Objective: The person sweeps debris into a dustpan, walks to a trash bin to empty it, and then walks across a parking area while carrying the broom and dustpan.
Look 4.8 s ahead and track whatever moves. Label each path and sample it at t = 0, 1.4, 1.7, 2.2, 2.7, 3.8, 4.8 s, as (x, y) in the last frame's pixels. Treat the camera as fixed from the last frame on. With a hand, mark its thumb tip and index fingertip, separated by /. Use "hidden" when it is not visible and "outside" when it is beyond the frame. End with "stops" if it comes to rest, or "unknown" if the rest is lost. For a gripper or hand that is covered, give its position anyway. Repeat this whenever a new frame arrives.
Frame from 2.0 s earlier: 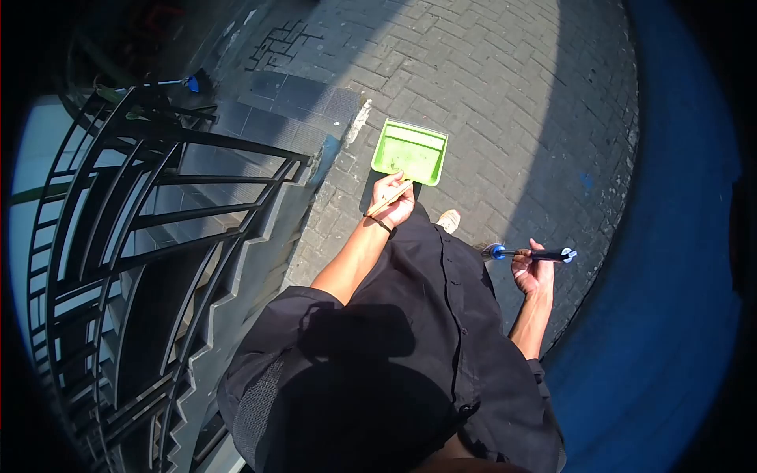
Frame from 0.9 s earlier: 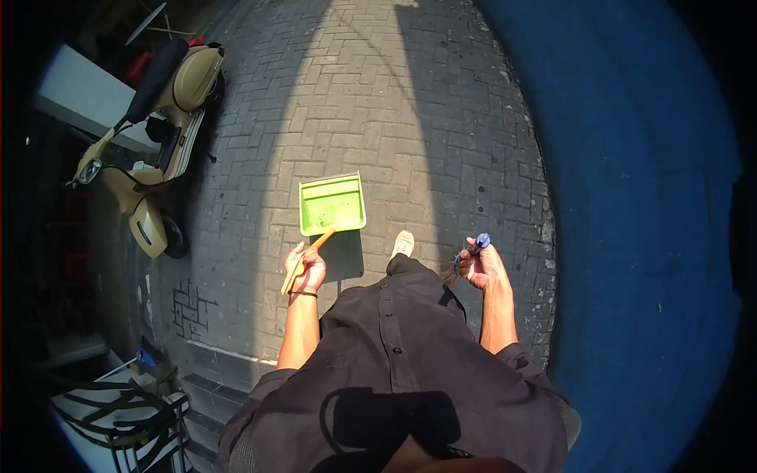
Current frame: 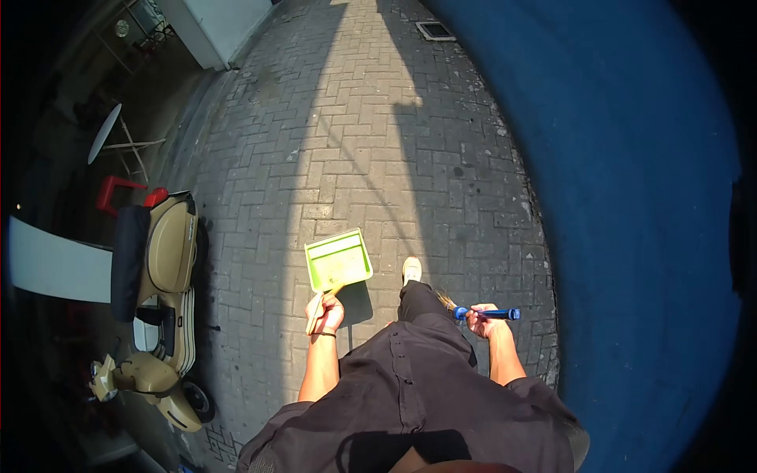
green long-handled dustpan: (337, 264) (317, 4) outside outside outside outside outside
blue-handled straw broom: (473, 313) (379, 8) outside outside outside outside outside
left hand: (320, 290)/(318, 296) (302, 9)/(301, 9) outside outside outside outside outside
right hand: (474, 305)/(475, 311) (376, 9)/(376, 8) outside outside outside outside outside

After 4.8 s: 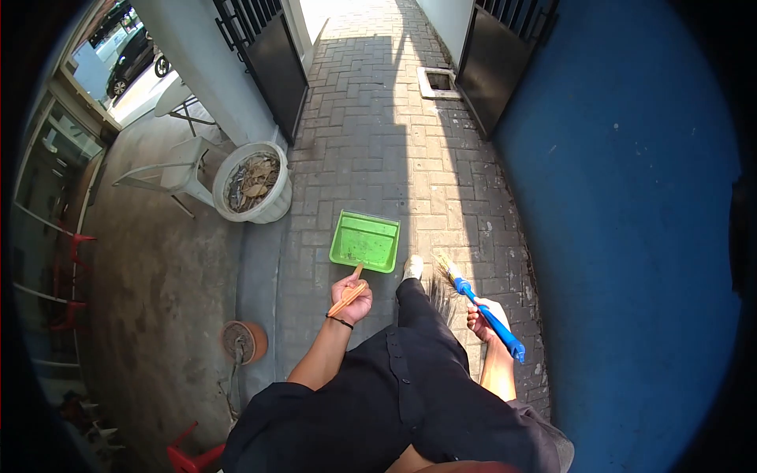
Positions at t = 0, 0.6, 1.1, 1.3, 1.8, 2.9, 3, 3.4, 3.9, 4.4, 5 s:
green long-handled dustpan: (364, 245) (329, 63) (334, 15) (340, 3) outside outside outside outside outside outside outside
blue-handled straw broom: (477, 304) (412, 67) (393, 14) (389, 11) outside outside outside outside outside outside outside
left hand: (354, 271)/(359, 271) (324, 81)/(322, 82) (329, 22)/(332, 20) (332, 8)/(335, 7) outside outside outside outside outside outside outside
right hand: (478, 296)/(474, 305) (408, 63)/(409, 67) (398, 12)/(396, 13) (389, 10)/(388, 11) outside outside outside outside outside outside outside

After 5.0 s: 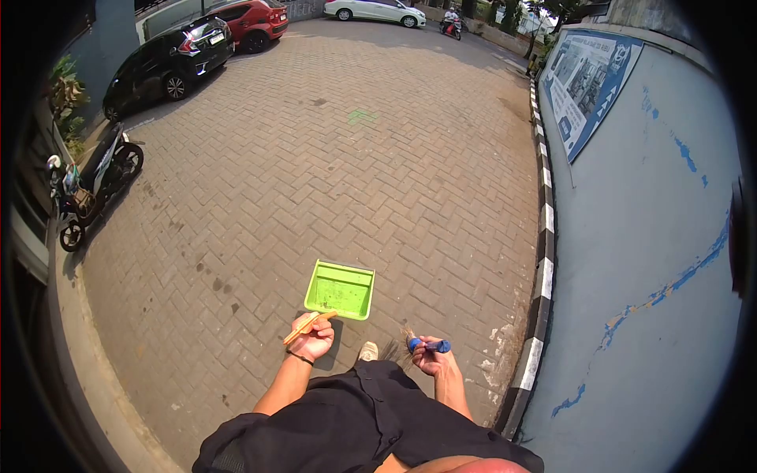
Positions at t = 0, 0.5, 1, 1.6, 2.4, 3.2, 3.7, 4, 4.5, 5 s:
green long-handled dustpan: (339, 293) (346, 146) (368, 87) (373, 57) (387, 36) (393, 25) (396, 20) (395, 24) (407, 21) (418, 17)
blue-handled straw broom: (423, 344) (421, 166) (419, 112) (409, 63) (414, 47) (413, 29) (413, 26) (416, 25) (422, 24) (430, 22)
left hand: (314, 314)/(319, 316) (345, 157)/(345, 158) (358, 89)/(359, 88) (370, 58)/(371, 58) (383, 35)/(383, 34) (391, 25)/(391, 25) (393, 20)/(393, 20) (393, 23)/(394, 23) (404, 20)/(404, 20) (415, 17)/(415, 17)
right hand: (425, 336)/(427, 340) (426, 163)/(423, 167) (419, 109)/(420, 111) (413, 62)/(411, 63) (413, 46)/(414, 46) (415, 29)/(414, 29) (413, 26)/(413, 26) (417, 25)/(417, 26) (422, 24)/(422, 24) (430, 22)/(430, 22)

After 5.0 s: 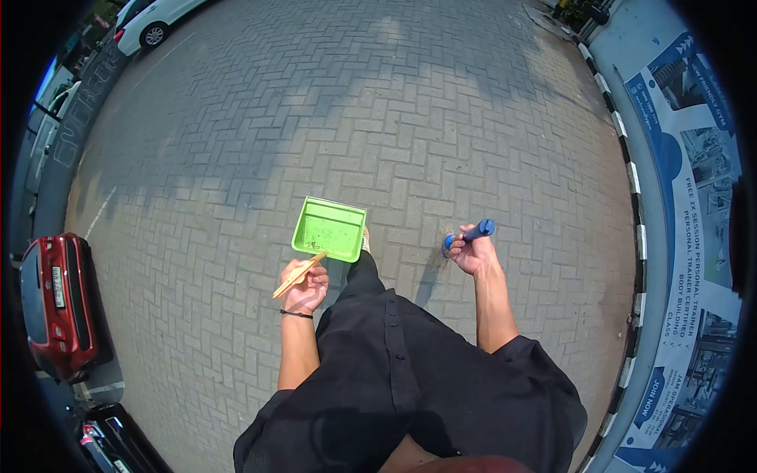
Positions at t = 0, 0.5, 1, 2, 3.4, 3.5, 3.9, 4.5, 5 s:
green long-handled dustpan: (329, 232) (369, 65) outside (380, 10) (384, 8) (387, 5) (389, 9) stops
blue-handled straw broom: (464, 239) (469, 76) (462, 14) outside outside (445, 1) outside stops
left hand: (300, 259)/(308, 263) (352, 57)/(359, 55) (379, 0)/outside (366, 13)/(366, 12) (377, 11)/(378, 11) stops
right hand: (465, 225)/(465, 232) (476, 82)/(473, 86) (461, 17)/(462, 19) outside outside (449, 4)/(454, 6) outside stops

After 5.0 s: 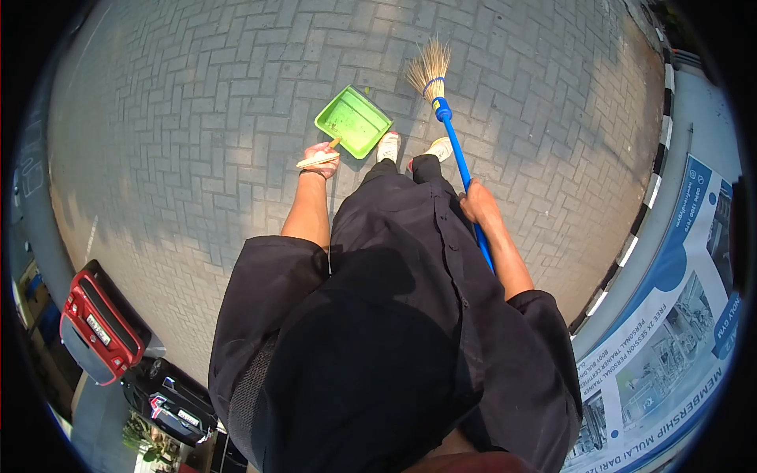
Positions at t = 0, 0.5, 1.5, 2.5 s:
green long-handled dustpan: (352, 124) (351, 126) (525, 83) (560, 103)
blue-handled straw broom: (452, 138) (426, 146) (583, 212) (607, 178)
left hand: (326, 142)/(326, 144) (325, 145)/(323, 149) (501, 76)/(500, 79) (545, 91)/(545, 93)
right hand: (465, 195)/(475, 189) (460, 205)/(467, 204) (573, 220)/(571, 226) (602, 194)/(598, 203)

